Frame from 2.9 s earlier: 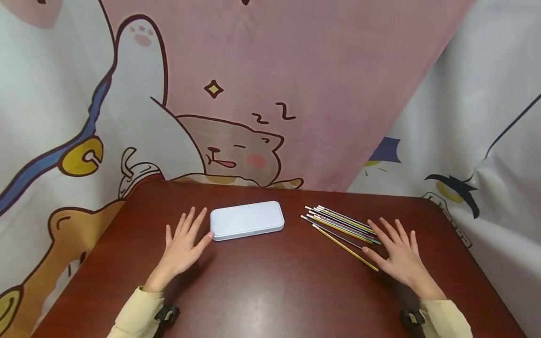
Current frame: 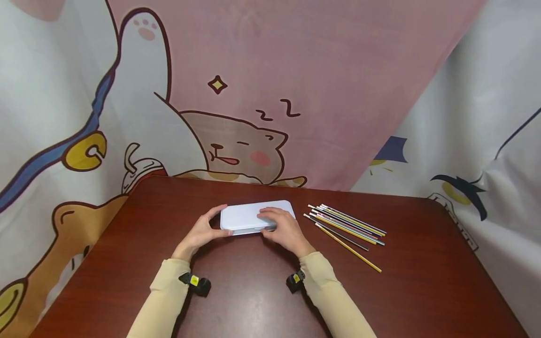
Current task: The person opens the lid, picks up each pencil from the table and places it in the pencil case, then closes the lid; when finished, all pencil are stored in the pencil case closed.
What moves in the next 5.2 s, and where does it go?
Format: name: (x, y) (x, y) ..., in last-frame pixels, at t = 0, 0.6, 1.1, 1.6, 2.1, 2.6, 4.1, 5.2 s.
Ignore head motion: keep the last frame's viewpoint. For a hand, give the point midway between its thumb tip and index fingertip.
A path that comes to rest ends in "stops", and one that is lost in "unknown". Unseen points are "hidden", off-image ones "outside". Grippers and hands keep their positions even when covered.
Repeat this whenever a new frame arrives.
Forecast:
right hand: (265, 224) (263, 222) (263, 220) (263, 219) (265, 220) (281, 221) (295, 191) (295, 189)

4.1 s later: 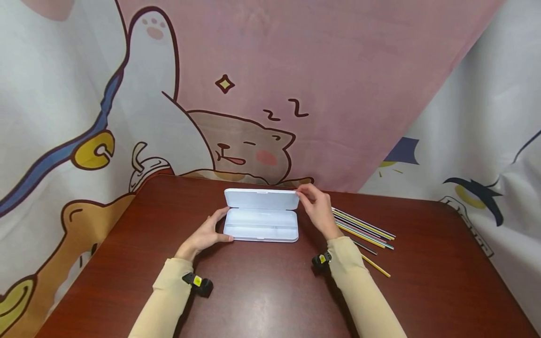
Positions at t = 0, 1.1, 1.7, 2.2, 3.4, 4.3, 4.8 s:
right hand: (302, 192) (302, 191) (308, 196) (318, 202) (356, 214) (382, 223) (392, 229)

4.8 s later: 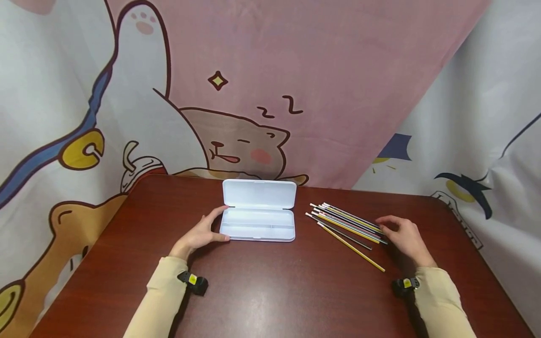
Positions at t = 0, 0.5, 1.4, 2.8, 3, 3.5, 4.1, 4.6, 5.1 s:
dark blue striped pencil: hidden (353, 219) (351, 220) (345, 219) (342, 220) (326, 222) (312, 220) (301, 219) (290, 221)
right hand: (385, 225) (386, 226) (385, 231) (373, 230) (369, 229) (356, 229) (338, 226) (327, 225) (316, 224)

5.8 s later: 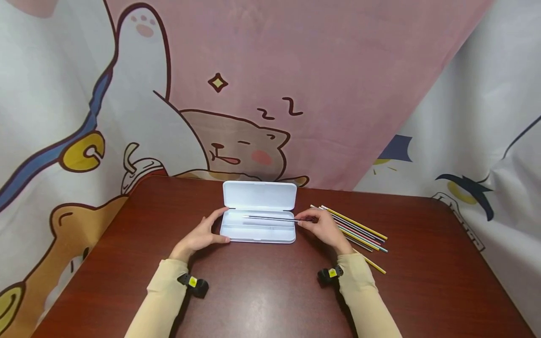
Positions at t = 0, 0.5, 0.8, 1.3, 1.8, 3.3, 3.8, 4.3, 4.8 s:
dark blue striped pencil: (277, 219) (268, 219) (264, 221) (259, 223) hidden hidden hidden hidden hidden
right hand: (303, 221) (294, 221) (289, 222) (283, 224) (284, 224) (301, 222) (312, 222) (326, 223) (339, 229)

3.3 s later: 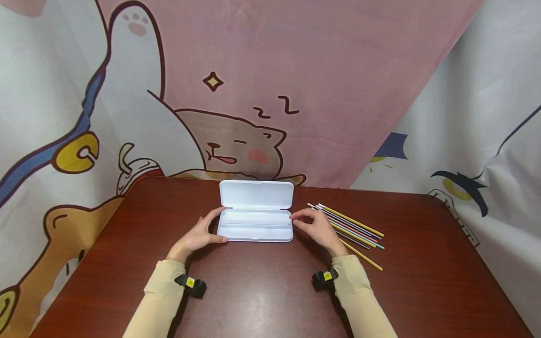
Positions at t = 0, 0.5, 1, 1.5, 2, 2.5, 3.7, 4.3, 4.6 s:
yellow pencil: (352, 248) (352, 248) (352, 248) (352, 248) (352, 248) (352, 248) (335, 244) (330, 240) (326, 238)
right hand: (298, 221) (309, 221) (323, 221) (336, 227) (349, 235) (355, 242) (347, 244) (343, 242) (339, 240)

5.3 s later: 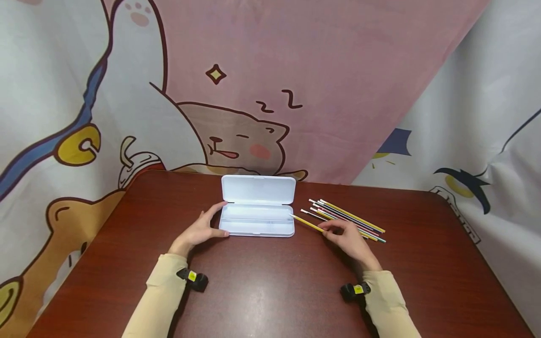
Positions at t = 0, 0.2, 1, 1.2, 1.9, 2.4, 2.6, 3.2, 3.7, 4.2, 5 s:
yellow pencil: (320, 230) (316, 228) (299, 222) (294, 220) (273, 212) (261, 205) (256, 207) (254, 214) stops
right hand: (327, 231) (321, 230) (305, 224) (301, 222) (282, 213) (269, 207) (265, 208) (261, 216) (263, 217) (261, 218) (275, 213)

